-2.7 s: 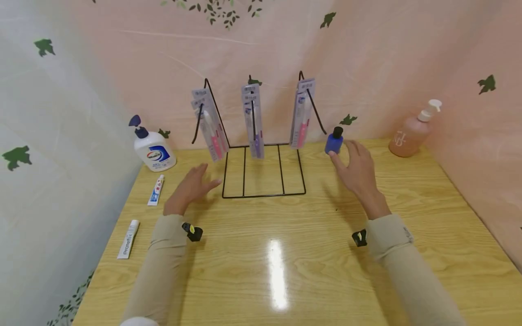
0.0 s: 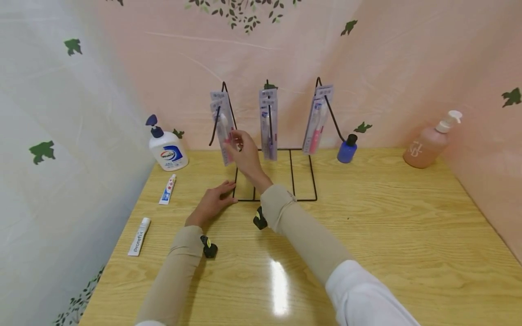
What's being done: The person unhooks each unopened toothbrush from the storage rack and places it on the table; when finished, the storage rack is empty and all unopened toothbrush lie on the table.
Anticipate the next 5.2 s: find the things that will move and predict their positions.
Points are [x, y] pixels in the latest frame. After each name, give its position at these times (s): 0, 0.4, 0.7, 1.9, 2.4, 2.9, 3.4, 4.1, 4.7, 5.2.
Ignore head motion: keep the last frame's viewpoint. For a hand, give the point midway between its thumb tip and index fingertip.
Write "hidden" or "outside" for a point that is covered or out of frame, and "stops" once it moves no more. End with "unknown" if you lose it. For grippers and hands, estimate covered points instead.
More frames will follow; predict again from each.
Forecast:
packaged pink toothbrush: [223, 133] [223, 133] [222, 132] [227, 147] [230, 155] [231, 165] [231, 174] [245, 184] [273, 188] [305, 191]
right hand: [227, 138] [226, 137] [227, 137] [232, 148] [236, 155] [235, 165] [236, 173] [250, 182] [276, 185] [305, 184]

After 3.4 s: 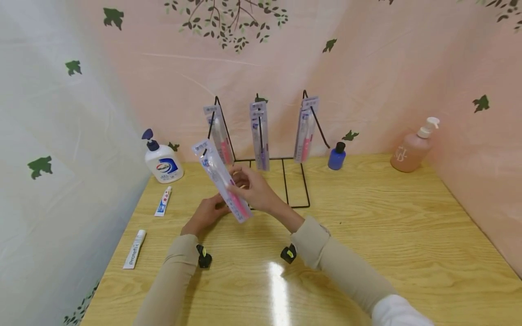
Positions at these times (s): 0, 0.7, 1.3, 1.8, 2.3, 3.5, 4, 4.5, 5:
packaged pink toothbrush: [223, 179] [236, 188] [260, 192] [289, 194] [322, 196] [332, 200] [333, 203] [333, 205] [333, 209]
right hand: [228, 180] [242, 189] [267, 191] [296, 189] [325, 190] [333, 190] [333, 194] [334, 195] [332, 190]

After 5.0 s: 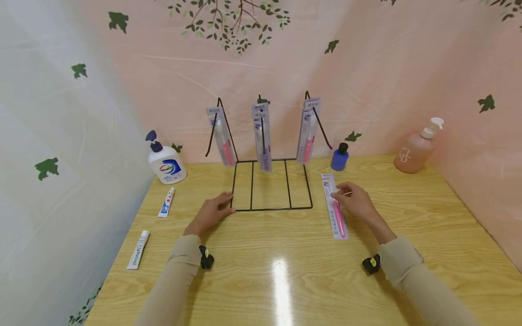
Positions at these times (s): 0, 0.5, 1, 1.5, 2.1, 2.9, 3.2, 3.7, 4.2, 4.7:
packaged pink toothbrush: [222, 136] [222, 136] [222, 136] [222, 136] [222, 136] [221, 135] [220, 139] [218, 142] [219, 149] [223, 159]
right hand: [335, 191] [303, 181] [260, 176] [234, 164] [228, 143] [225, 135] [223, 136] [223, 137] [223, 143] [225, 151]

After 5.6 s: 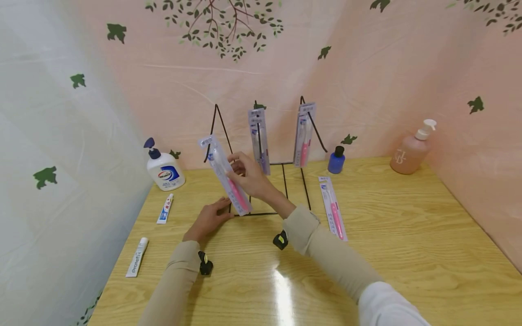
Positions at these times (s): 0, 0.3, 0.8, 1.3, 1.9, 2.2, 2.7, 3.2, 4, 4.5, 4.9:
packaged pink toothbrush: [226, 175] [227, 178] [227, 183] [229, 189] [247, 195] [261, 196] [289, 201] [321, 201] [355, 199] [353, 201] [354, 206]
right hand: [227, 167] [228, 172] [228, 177] [228, 183] [248, 188] [261, 190] [289, 193] [322, 190] [356, 184] [353, 186] [351, 190]

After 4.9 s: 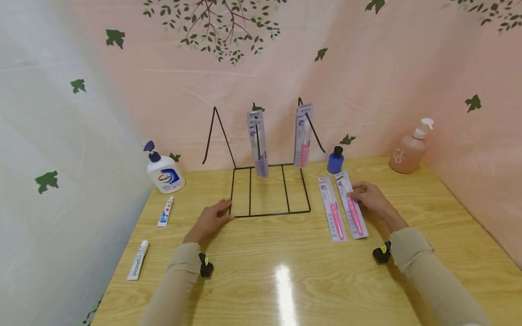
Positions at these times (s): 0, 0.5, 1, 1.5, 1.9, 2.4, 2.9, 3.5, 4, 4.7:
packaged purple toothbrush: [259, 148] [259, 148] [259, 148] [259, 148] [259, 148] [259, 148] [258, 148] [258, 152] [262, 162] [267, 172]
right hand: [350, 190] [351, 195] [353, 195] [330, 174] [295, 171] [272, 158] [265, 150] [263, 149] [267, 155] [272, 165]

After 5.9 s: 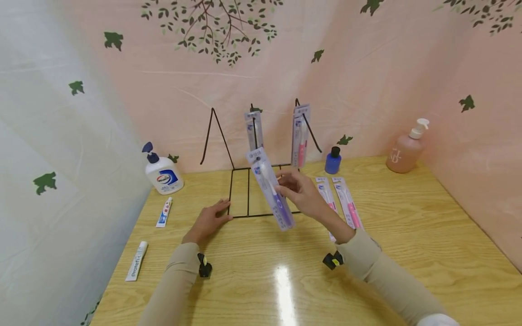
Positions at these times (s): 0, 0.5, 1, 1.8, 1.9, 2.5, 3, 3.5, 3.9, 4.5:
packaged purple toothbrush: [271, 188] [277, 191] [297, 192] [335, 192] [339, 191] [361, 193] [370, 199] [371, 207] stops
right hand: [276, 182] [283, 185] [305, 185] [340, 182] [344, 182] [365, 181] [374, 186] [369, 192] [369, 194] [372, 197]

